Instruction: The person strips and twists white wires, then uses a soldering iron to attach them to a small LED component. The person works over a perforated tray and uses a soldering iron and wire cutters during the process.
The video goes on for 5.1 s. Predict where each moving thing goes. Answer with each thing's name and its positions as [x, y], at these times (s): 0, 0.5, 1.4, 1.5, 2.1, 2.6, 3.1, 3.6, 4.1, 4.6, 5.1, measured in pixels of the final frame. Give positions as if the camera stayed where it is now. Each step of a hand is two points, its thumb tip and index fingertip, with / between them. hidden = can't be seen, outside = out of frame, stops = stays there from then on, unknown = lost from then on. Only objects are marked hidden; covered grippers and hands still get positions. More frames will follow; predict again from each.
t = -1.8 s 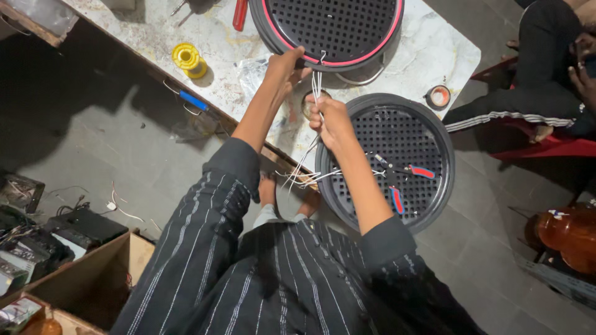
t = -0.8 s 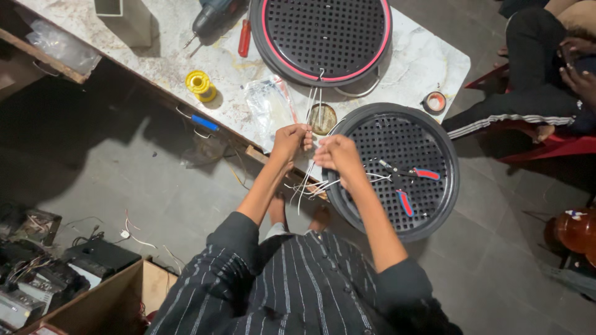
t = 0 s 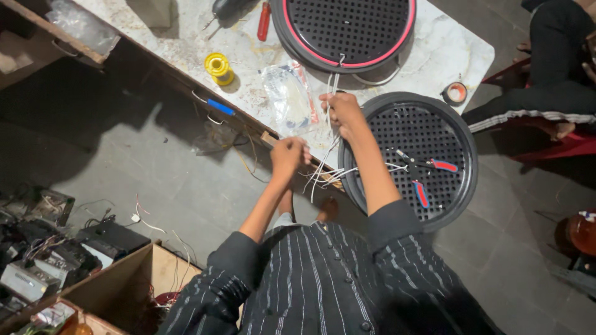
red and blue wire cutters: [424, 173] [424, 173] [458, 184] [466, 181] [499, 196] [479, 190] stops
pair of white wires: [345, 172] [345, 172] [369, 174] [370, 177] [375, 193] [371, 184] [367, 185] [371, 180] [374, 180] [369, 186] [370, 185]
bundle of long white wires: [330, 126] [325, 118] [347, 128] stops
left hand: [299, 140]/[305, 144] [320, 98]/[327, 99] [324, 175]/[323, 174] [318, 183]/[318, 185] [314, 198]/[315, 201] [306, 187]/[305, 189] [301, 185]/[301, 186] [302, 185]/[303, 186] [327, 190]/[321, 182] [299, 186]/[299, 189] [297, 193]/[293, 191]
right hand: [329, 103]/[322, 100] [318, 152]/[312, 153] [432, 178]/[447, 162] [446, 175]/[456, 162] [451, 184]/[460, 179] [407, 182]/[411, 168] [397, 184]/[390, 176] [419, 183]/[416, 177] [417, 180]/[416, 173] stops

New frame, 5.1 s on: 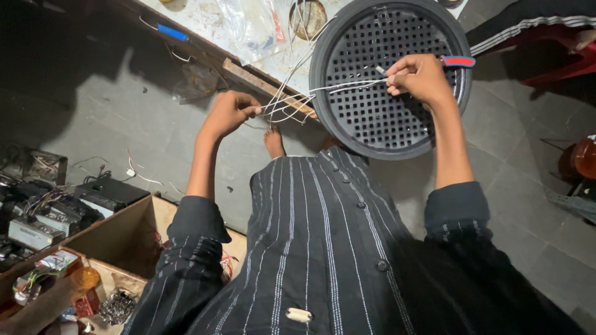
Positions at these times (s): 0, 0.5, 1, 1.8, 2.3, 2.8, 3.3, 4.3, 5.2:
pair of white wires: [335, 88] [339, 88] [339, 88] [374, 75] [380, 69] [360, 71] [355, 66] [373, 58] [338, 96]
left hand: [260, 111]/[257, 110] [257, 108]/[255, 107] [254, 98]/[249, 78] [373, 76]/[373, 75] [377, 68]/[377, 73] [366, 63]/[367, 65] [354, 54]/[357, 55] [373, 62]/[373, 65] [298, 22]/outside
right hand: [394, 78]/[390, 74] [395, 80]/[391, 74] [394, 81]/[390, 74] [395, 68]/[389, 68] [388, 67]/[383, 73] [393, 65]/[386, 66] [410, 86]/[405, 84] [381, 61]/[381, 53] [338, 61]/[332, 62]

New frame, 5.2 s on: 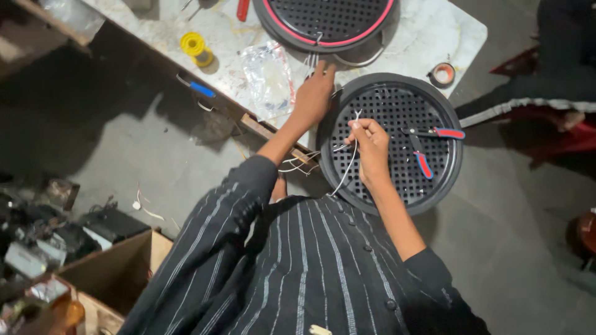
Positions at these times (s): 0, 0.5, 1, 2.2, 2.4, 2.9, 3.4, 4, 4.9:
round yellow flux tin: [329, 95] [326, 96] [325, 100] [334, 130] [333, 130] [340, 131] [343, 133] [346, 135] [318, 90]
pair of white wires: [353, 154] [355, 164] [353, 165] [343, 176] [343, 177] [346, 181] [346, 180] [348, 181] [346, 139]
left hand: [323, 93]/[330, 71] [319, 109]/[323, 81] [322, 91]/[318, 88] [329, 117]/[348, 110] [330, 118]/[348, 110] [337, 119]/[353, 111] [341, 120]/[358, 114] [339, 119]/[355, 113] [350, 121]/[355, 124]
right hand: [355, 126]/[350, 126] [360, 129]/[353, 131] [356, 126]/[349, 129] [344, 123]/[346, 125] [342, 126]/[343, 127] [347, 127]/[349, 132] [348, 126]/[351, 132] [354, 128]/[352, 135] [354, 127]/[355, 128]

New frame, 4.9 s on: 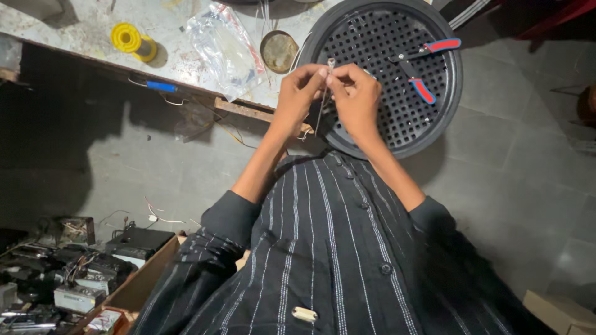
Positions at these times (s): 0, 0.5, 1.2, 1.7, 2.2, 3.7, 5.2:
small LED component: [370, 74] [370, 74] [370, 74] [370, 74] [370, 74] [370, 74] [357, 31]
pair of white wires: [325, 93] [338, 87] [346, 88] [344, 93] [341, 79] [315, 99] [336, 72]
left hand: [323, 71]/[330, 72] [343, 81]/[344, 80] [345, 89]/[348, 88] [342, 92]/[342, 93] [339, 85]/[340, 86] [317, 77]/[317, 76] [334, 76]/[335, 75]
right hand: [329, 77]/[331, 77] [351, 73]/[350, 71] [353, 83]/[352, 74] [371, 76]/[370, 78] [368, 87]/[369, 87] [399, 150]/[398, 138] [363, 58]/[361, 47]

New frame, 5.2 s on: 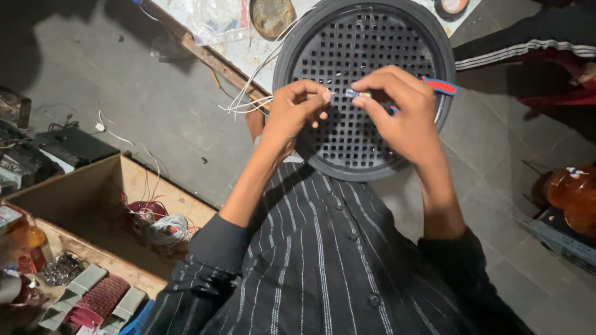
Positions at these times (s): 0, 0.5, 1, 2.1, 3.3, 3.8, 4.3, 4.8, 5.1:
small LED component: [357, 94] [352, 88] [351, 85] [337, 97] hidden [369, 85] stops
pair of white wires: [329, 94] [327, 90] [326, 90] [325, 101] [318, 93] [321, 97] [325, 101] [269, 108] [272, 108]
right hand: [360, 102]/[362, 89] [356, 92]/[354, 81] [355, 90]/[357, 77] [348, 95]/[345, 88] [184, 15]/[180, 14] outside outside [207, 4]/[213, 5] [211, 7]/[217, 7]

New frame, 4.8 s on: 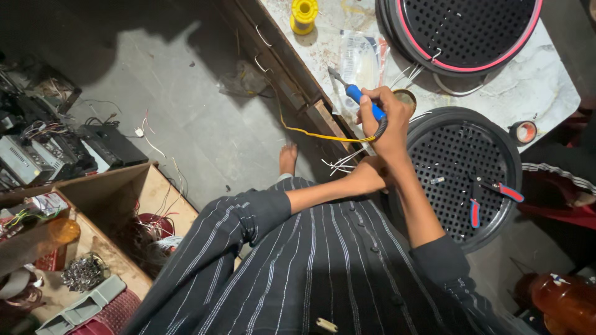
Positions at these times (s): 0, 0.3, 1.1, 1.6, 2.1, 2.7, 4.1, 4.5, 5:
blue soldering iron with yellow cord: [357, 96] [357, 96] [418, 107] [522, 235] [503, 247] [488, 221] [477, 210] [472, 206] [468, 200]
pair of white wires: [343, 166] [345, 167] [351, 170] [422, 181] [430, 177] [431, 175] stops
left hand: [395, 180]/[392, 173] [397, 180]/[393, 176] [394, 176]/[403, 177] [419, 182]/[416, 179] [428, 180]/[428, 176] stops
right hand: [365, 97]/[363, 96] [364, 98]/[363, 97] [434, 116]/[425, 98] [547, 261]/[529, 240] [527, 261]/[505, 248] [506, 225]/[490, 217] [494, 209]/[479, 210] [486, 204]/[476, 207] [481, 198]/[475, 202]

